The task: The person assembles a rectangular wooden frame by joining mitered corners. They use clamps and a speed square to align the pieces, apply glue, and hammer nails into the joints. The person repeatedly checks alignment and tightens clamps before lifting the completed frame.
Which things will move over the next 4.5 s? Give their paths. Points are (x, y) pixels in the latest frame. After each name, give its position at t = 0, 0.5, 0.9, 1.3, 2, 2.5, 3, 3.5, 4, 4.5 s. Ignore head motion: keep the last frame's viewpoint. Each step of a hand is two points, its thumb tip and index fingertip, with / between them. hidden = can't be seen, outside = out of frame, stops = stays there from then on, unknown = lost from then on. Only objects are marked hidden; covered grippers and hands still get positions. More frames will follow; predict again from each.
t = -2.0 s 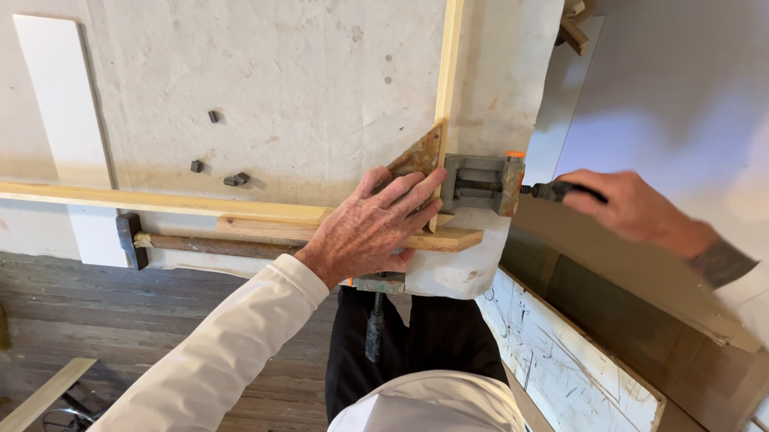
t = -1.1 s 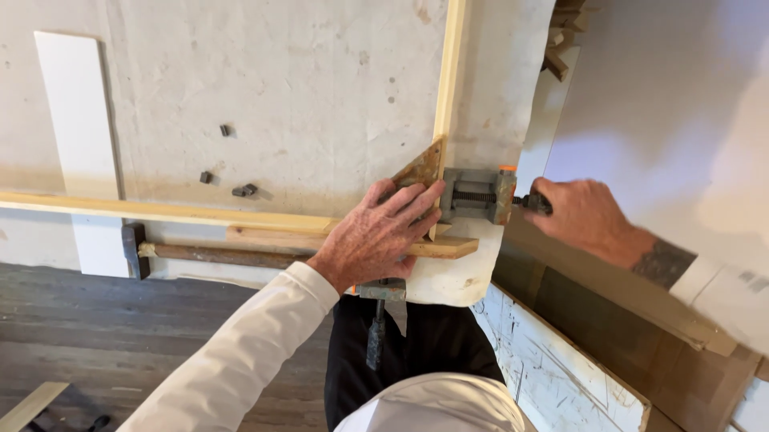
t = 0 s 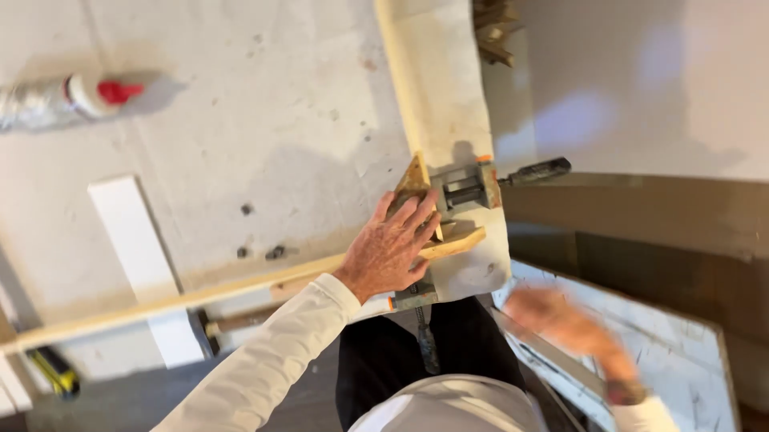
black clamp screw handle: (428, 348) (429, 332) (426, 338) hidden hidden (442, 355) stops
mitered pine frame strip: (192, 300) (192, 300) (192, 300) (192, 300) (239, 288) (239, 284) (233, 283) (235, 285) (240, 286) (243, 290)
short wooden spacer strip: (382, 264) (382, 264) (382, 264) (382, 264) (366, 270) (357, 274) stops
left hand: (430, 263)/(437, 214) (428, 261)/(435, 218) (425, 261)/(435, 219) (400, 268)/(404, 212) (327, 269)/(333, 255) (332, 270)/(344, 258) (330, 269)/(340, 257) (333, 268)/(345, 258) (333, 267)/(346, 256) (349, 261)/(356, 248)
right hand: (502, 303)/(505, 321) (412, 322)/(424, 351) (421, 341)/(429, 322) (391, 302)/(480, 275) (394, 270)/(447, 250) (398, 272)/(427, 257) (397, 274)/(428, 258) (397, 273)/(428, 253) (397, 272)/(429, 251) (400, 273)/(433, 249)

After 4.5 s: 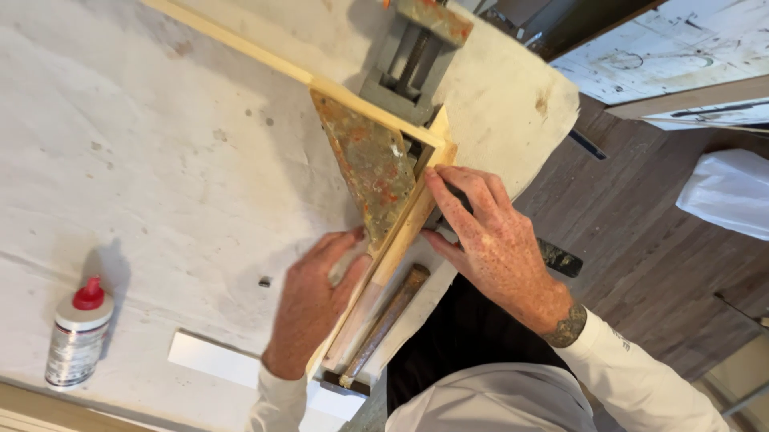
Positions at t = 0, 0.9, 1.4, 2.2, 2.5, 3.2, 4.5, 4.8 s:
mitered pine frame strip: (327, 342) (342, 334) (351, 325) (328, 354) (328, 354) (315, 343) (322, 345) (324, 358)
left hand: (367, 259)/(367, 236) (418, 178)/(444, 130) (431, 189)/(462, 139) (432, 205)/(436, 148) (418, 205)/(374, 135) (367, 275)/(384, 252) (373, 282)/(382, 256) (296, 205)/(298, 178)
right hand: (427, 223)/(429, 173) (438, 219)/(443, 163) (440, 214)/(444, 164) (433, 223)/(445, 166) (437, 223)/(437, 169) (434, 222)/(437, 168) (438, 222)/(439, 171) (433, 229)/(431, 167)

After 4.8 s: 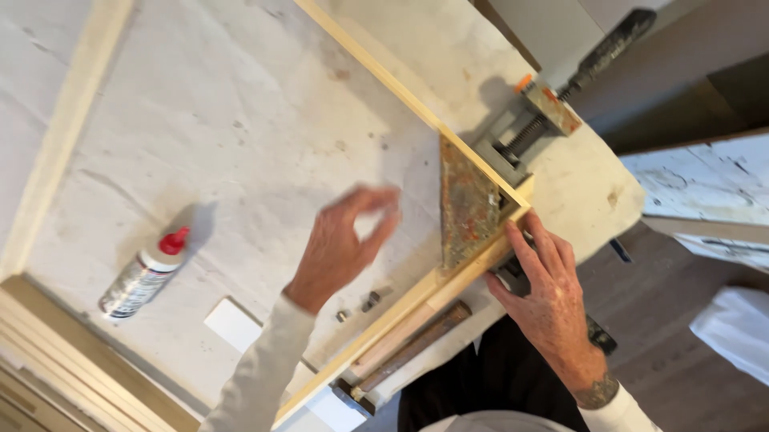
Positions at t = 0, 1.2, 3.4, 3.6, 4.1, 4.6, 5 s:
black clamp screw handle: (613, 46) (613, 46) hidden hidden hidden (585, 77) (603, 62)
left hand: (403, 222)/(407, 202) (505, 252)/(545, 208) (530, 225)/(545, 194) (528, 224)/(548, 193) (533, 221)/(550, 195) (535, 226)/(550, 199) (534, 218)/(550, 196)

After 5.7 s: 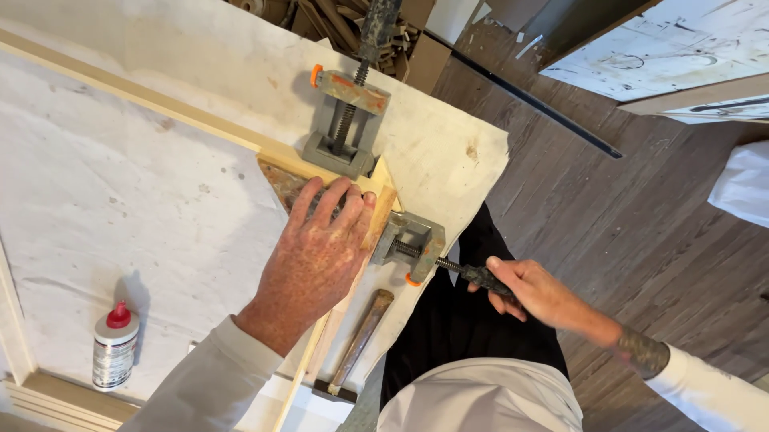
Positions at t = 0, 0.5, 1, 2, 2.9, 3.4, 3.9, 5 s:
black clamp screw handle: (493, 283) (484, 278) (484, 280) (474, 270) hidden hidden (501, 283) (501, 283)
left hand: (367, 237)/(369, 195) (366, 225)/(369, 194) (362, 226)/(367, 196) (428, 276)/(439, 259) (393, 289)/(364, 258) (379, 300)/(344, 269) (368, 310)/(336, 282) (415, 351)/(418, 330)
right hand: (491, 259)/(471, 295) (460, 282)/(486, 299) (459, 290)/(471, 266) (450, 290)/(498, 304) (375, 257)/(404, 172) (396, 255)/(434, 152) (411, 157)/(423, 127) (557, 200)/(513, 178)

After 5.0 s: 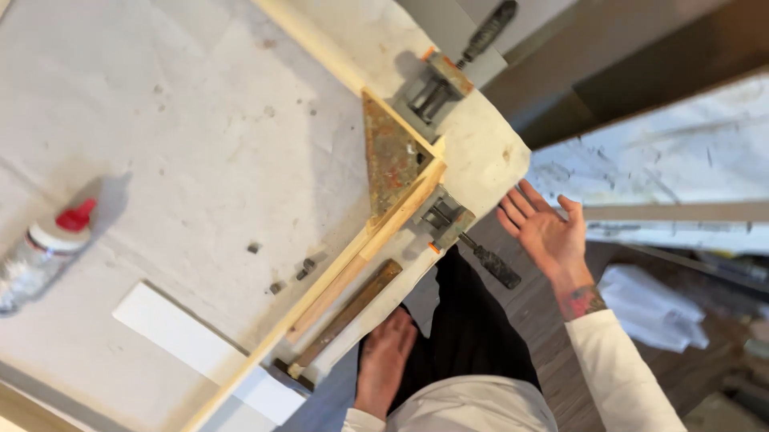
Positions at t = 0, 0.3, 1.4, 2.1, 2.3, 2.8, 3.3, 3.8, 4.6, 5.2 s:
small stack of metal V-nails: (252, 248) (252, 248) (252, 248) (252, 248) (252, 248) (281, 285) (290, 369) outside outside outside
left hand: (391, 336)/(398, 316) (401, 320)/(385, 305) outside (231, 276)/(237, 315) (266, 253)/(242, 242) (286, 296)/(289, 273) (302, 382)/(304, 348) outside outside outside
right hand: (558, 198)/(522, 184) (539, 178)/(506, 174) outside (462, 408)/(437, 398) (427, 375)/(403, 367) (321, 297)/(294, 272) (301, 368)/(288, 373) outside outside outside

